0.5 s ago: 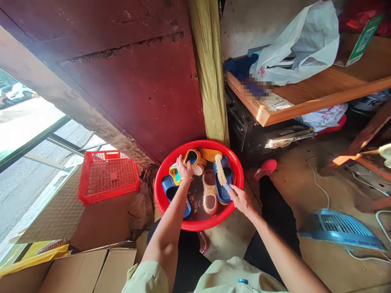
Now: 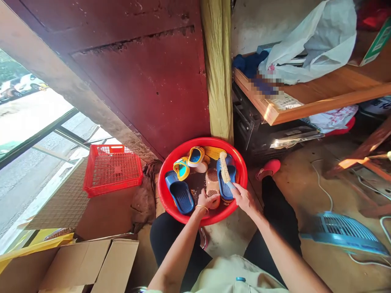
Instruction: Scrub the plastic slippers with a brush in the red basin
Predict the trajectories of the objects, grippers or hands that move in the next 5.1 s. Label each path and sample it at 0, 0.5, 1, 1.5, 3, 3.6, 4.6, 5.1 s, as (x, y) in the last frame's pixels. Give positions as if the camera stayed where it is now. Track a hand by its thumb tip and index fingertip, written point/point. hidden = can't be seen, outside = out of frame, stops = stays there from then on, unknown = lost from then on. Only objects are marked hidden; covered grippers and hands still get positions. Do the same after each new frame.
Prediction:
scrub brush with blue handle: (225, 172) (220, 174) (209, 175) (206, 174) (211, 185) (197, 183) (213, 177) (195, 190)
beige plastic clog: (212, 187) (202, 188) (198, 187) (200, 186) (200, 189) (199, 190) hidden hidden
left hand: (219, 195)/(211, 188) (202, 199)/(198, 188) (203, 199)/(196, 187) (206, 199)/(200, 187) (203, 191)/(195, 184) (199, 190)/(195, 182) unknown
right hand: (232, 189)/(230, 185) (228, 189)/(225, 181) (219, 190)/(216, 181) (218, 190)/(214, 181) (221, 204)/(217, 194) (216, 195)/(211, 185) (204, 196)/(209, 189) (207, 209)/(205, 194)

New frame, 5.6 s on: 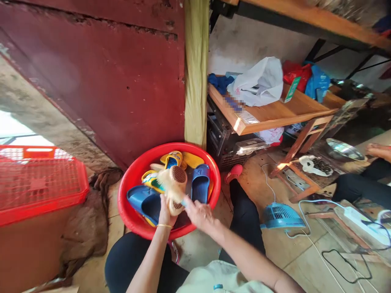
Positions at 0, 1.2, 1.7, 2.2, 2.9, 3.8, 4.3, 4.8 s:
scrub brush with blue handle: (174, 189) (186, 168) (214, 168) (208, 167) (204, 169) (194, 180) (188, 191) (180, 209)
beige plastic clog: (176, 189) (165, 192) (156, 176) (159, 176) stops
blue slide slipper: (200, 185) (200, 185) (200, 185) (200, 186) (179, 191) (174, 184) (176, 183) (167, 180)
left hand: (167, 194)/(176, 193) (156, 198)/(174, 194) (161, 182)/(156, 180) (204, 200)/(189, 188) (172, 202)/(171, 191) (171, 200)/(169, 192) (177, 199)/(174, 189) (162, 193)/(162, 187)
right hand: (190, 209)/(187, 196) (197, 187)/(195, 177) (214, 184)/(211, 183) (210, 186)/(209, 182) (206, 187)/(205, 179) (203, 198)/(198, 190) (197, 206)/(192, 195) (196, 233)/(187, 219)

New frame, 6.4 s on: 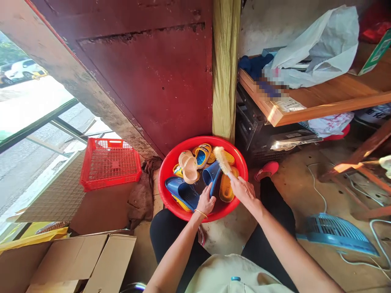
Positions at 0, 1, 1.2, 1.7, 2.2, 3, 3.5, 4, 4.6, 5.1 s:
scrub brush with blue handle: (224, 165) (234, 165) (235, 165) (235, 165) (238, 165) (224, 173) (209, 173) (222, 177) (214, 181) (222, 180)
blue slide slipper: (212, 178) (181, 152) (183, 155) (183, 157) (173, 169) stops
yellow and blue child's slipper: (227, 187) (227, 187) (227, 187) (227, 187) (227, 187) (213, 186) (206, 186) (209, 180) stops
left hand: (212, 199)/(212, 183) (191, 160)/(182, 154) (190, 162)/(186, 157) (189, 168)/(187, 164) (223, 181)/(215, 171) (208, 183)/(206, 179) (197, 181)/(201, 180) (209, 188)/(208, 183) (213, 198)/(213, 184) (212, 193)/(213, 187)
right hand: (231, 186)/(227, 176) (238, 182)/(238, 176) unknown

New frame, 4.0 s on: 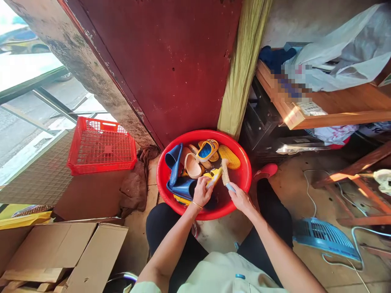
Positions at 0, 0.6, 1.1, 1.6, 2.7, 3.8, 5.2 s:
scrub brush with blue handle: (226, 176) (218, 180) (225, 179) (228, 193) (215, 191) (227, 197) (243, 171)
yellow and blue child's slipper: (213, 178) (214, 180) (211, 180) (211, 184) (210, 179) (209, 181) (219, 156)
left hand: (212, 186)/(211, 181) (214, 197)/(215, 183) (214, 192)/(216, 185) (209, 189)/(206, 182) (208, 183)/(208, 177) (211, 186)/(207, 178) (229, 186)/(236, 176)
right hand: (232, 190)/(229, 183) (230, 198)/(226, 189) (235, 198)/(231, 190) (244, 215)/(237, 210) (226, 211)/(220, 200) (245, 219)/(234, 211) (248, 188)/(245, 181)

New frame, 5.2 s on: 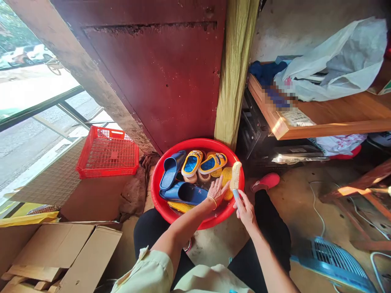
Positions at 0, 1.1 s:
scrub brush with blue handle: (235, 180) (203, 185)
yellow child's slipper: (227, 182) (192, 189)
left hand: (223, 195)/(230, 185) (188, 196)/(190, 185)
right hand: (239, 198)/(237, 190) (219, 208)/(213, 198)

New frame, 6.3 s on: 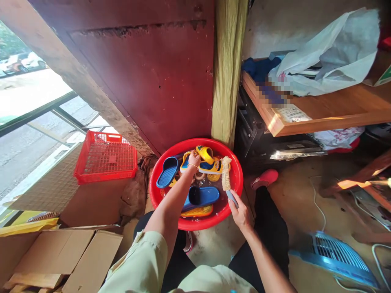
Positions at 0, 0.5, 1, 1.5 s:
scrub brush with blue handle: (227, 178) (218, 189) (220, 200) (215, 197)
blue slide slipper: (201, 197) (200, 197) (190, 202) (193, 200)
left hand: (202, 152)/(199, 149) (192, 214)/(190, 189) (187, 213)/(182, 192) (188, 209)/(180, 187)
right hand: (231, 200)/(230, 191) (228, 203)/(225, 192) (241, 205)/(236, 203) (229, 195)/(223, 193)

